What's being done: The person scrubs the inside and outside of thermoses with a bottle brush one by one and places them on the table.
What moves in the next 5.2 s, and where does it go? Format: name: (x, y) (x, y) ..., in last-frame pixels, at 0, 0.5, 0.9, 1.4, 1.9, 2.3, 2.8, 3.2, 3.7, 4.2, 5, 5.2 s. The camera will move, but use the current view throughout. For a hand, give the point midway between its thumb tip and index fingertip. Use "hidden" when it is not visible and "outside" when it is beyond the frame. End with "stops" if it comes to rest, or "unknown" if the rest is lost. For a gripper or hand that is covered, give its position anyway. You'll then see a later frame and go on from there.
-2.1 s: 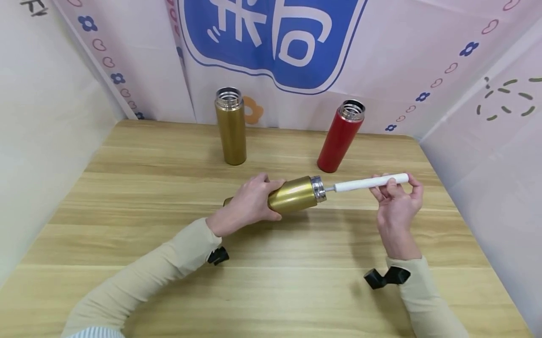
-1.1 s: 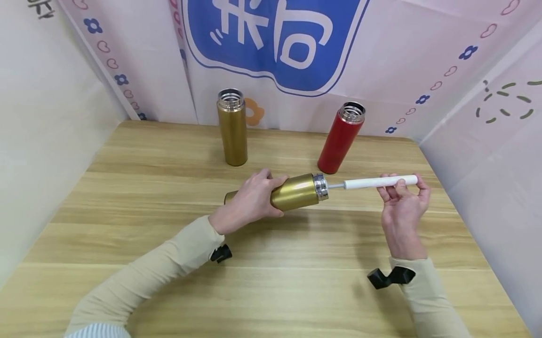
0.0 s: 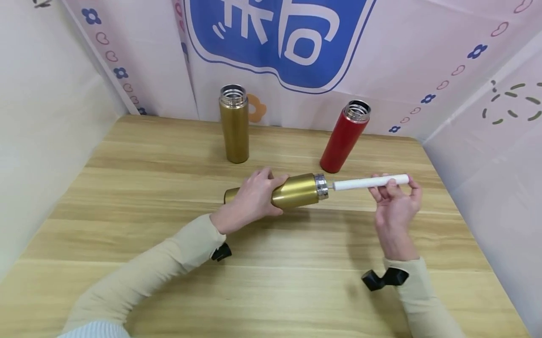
gold thermos: (277, 193) (276, 194) (280, 198) (281, 198) (287, 197) (278, 191) (281, 188) (276, 186) (278, 186) (293, 189) (276, 190) (272, 190)
white sponge bottle brush: (342, 185) (366, 183) (365, 182) (354, 182) (322, 187) (343, 180) (349, 177) (361, 174) (358, 175) (313, 185) (359, 179) (361, 178)
left hand: (281, 196) (278, 197) (279, 199) (281, 199) (287, 200) (277, 194) (278, 189) (274, 187) (277, 188) (291, 190) (276, 190) (271, 191)
right hand: (385, 176) (415, 175) (416, 169) (405, 167) (365, 169) (399, 163) (411, 161) (421, 161) (415, 164) (369, 169) (413, 168) (416, 167)

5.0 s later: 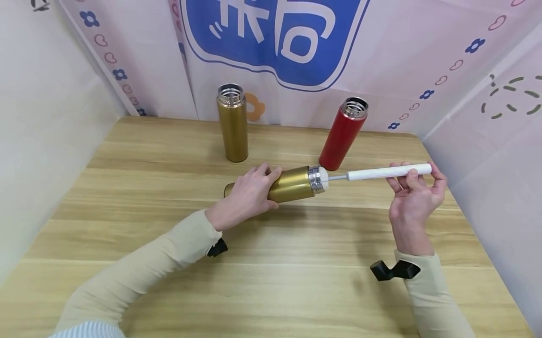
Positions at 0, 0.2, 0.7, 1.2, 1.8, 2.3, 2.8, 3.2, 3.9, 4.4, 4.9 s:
gold thermos: (274, 188) (270, 188) (272, 190) (275, 191) (285, 193) (264, 192) (242, 189) (252, 185) (258, 190) stops
white sponge bottle brush: (357, 176) (359, 175) (350, 176) (339, 179) (317, 185) (355, 176) (390, 172) (363, 175) (366, 160) stops
left hand: (274, 188) (270, 189) (270, 192) (275, 194) (281, 195) (262, 192) (244, 190) (255, 187) (260, 191) stops
right hand: (411, 164) (414, 163) (404, 163) (386, 165) (363, 168) (408, 163) (444, 165) (423, 156) (425, 152) stops

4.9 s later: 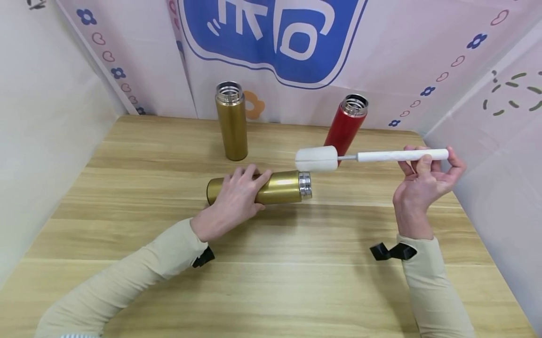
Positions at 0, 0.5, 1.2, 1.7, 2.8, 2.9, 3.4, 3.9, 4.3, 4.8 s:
gold thermos: (259, 189) (259, 184) (254, 179) (266, 178) (276, 171) (276, 171) (276, 174) (281, 178) (289, 187) (292, 192)
white sponge bottle brush: (368, 157) (367, 167) (370, 176) (366, 160) (331, 200) (328, 205) (331, 207) (337, 189) (348, 164) (355, 150)
left hand: (261, 190) (260, 184) (256, 180) (267, 178) (266, 165) (264, 164) (266, 168) (269, 172) (279, 177) (285, 185)
right hand: (426, 150) (428, 155) (429, 157) (410, 163) (366, 186) (364, 188) (366, 190) (371, 182) (380, 166) (394, 158)

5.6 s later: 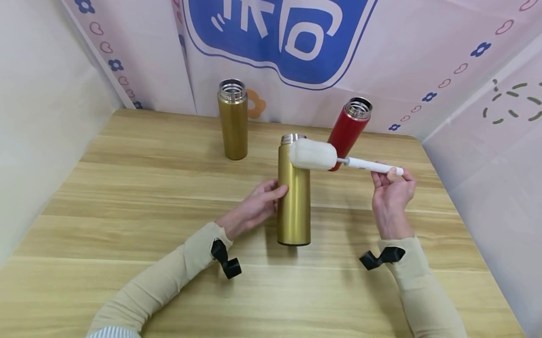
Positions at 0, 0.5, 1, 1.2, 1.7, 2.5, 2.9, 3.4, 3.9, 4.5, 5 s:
gold thermos: (294, 192) (286, 180) (281, 175) (281, 178) (283, 178) (289, 186) (291, 190) (293, 193) (293, 190) (282, 177) (279, 175)
white sponge bottle brush: (351, 162) (341, 183) (341, 203) (342, 206) (339, 204) (345, 178) (347, 164) (352, 156) (347, 163) (339, 192) (335, 202)
left hand: (285, 185) (273, 178) (268, 172) (272, 172) (273, 177) (277, 180) (282, 182) (286, 188) (282, 184) (269, 173) (273, 171)
right hand: (387, 170) (377, 183) (376, 193) (377, 195) (373, 196) (373, 179) (375, 170) (381, 166) (379, 172) (372, 190) (369, 194)

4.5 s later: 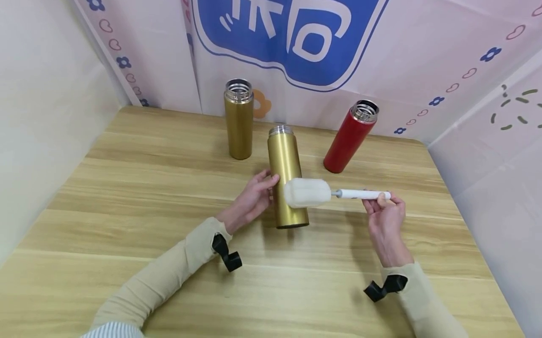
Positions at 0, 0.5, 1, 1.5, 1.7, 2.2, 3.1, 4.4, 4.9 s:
gold thermos: (286, 177) (284, 176) (287, 178) (292, 185) (293, 187) (295, 190) (293, 191) (280, 175) (284, 174)
white sponge bottle brush: (343, 194) (339, 204) (339, 205) (347, 182) (347, 174) (353, 157) (347, 163) (338, 208) (337, 209)
left hand: (274, 174) (278, 172) (280, 175) (282, 179) (284, 180) (283, 182) (287, 184) (273, 173) (274, 172)
right hand: (377, 193) (374, 197) (372, 200) (374, 185) (375, 178) (380, 170) (379, 171) (374, 200) (374, 203)

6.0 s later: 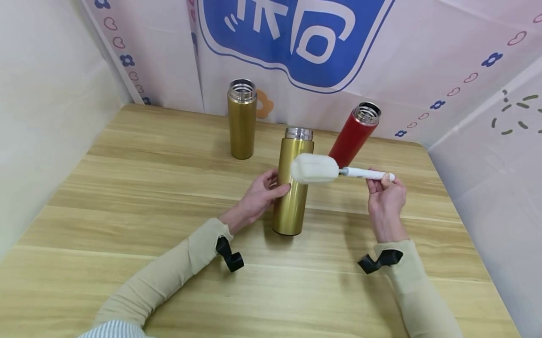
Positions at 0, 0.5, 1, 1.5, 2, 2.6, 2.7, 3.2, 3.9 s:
gold thermos: (293, 183) (288, 172) (288, 138) (289, 129) stops
white sponge bottle brush: (349, 172) (362, 169) (374, 166) (360, 195) (356, 211) (362, 223) (363, 224) (369, 231) (370, 226)
red thermos: (352, 139) (352, 139) (352, 139) (352, 139) (352, 139) (352, 139) (352, 139) (351, 141) (295, 168)
left hand: (282, 177) (279, 168) (280, 139) (280, 129) (279, 126) (327, 147) (332, 145) (345, 136) (285, 172)

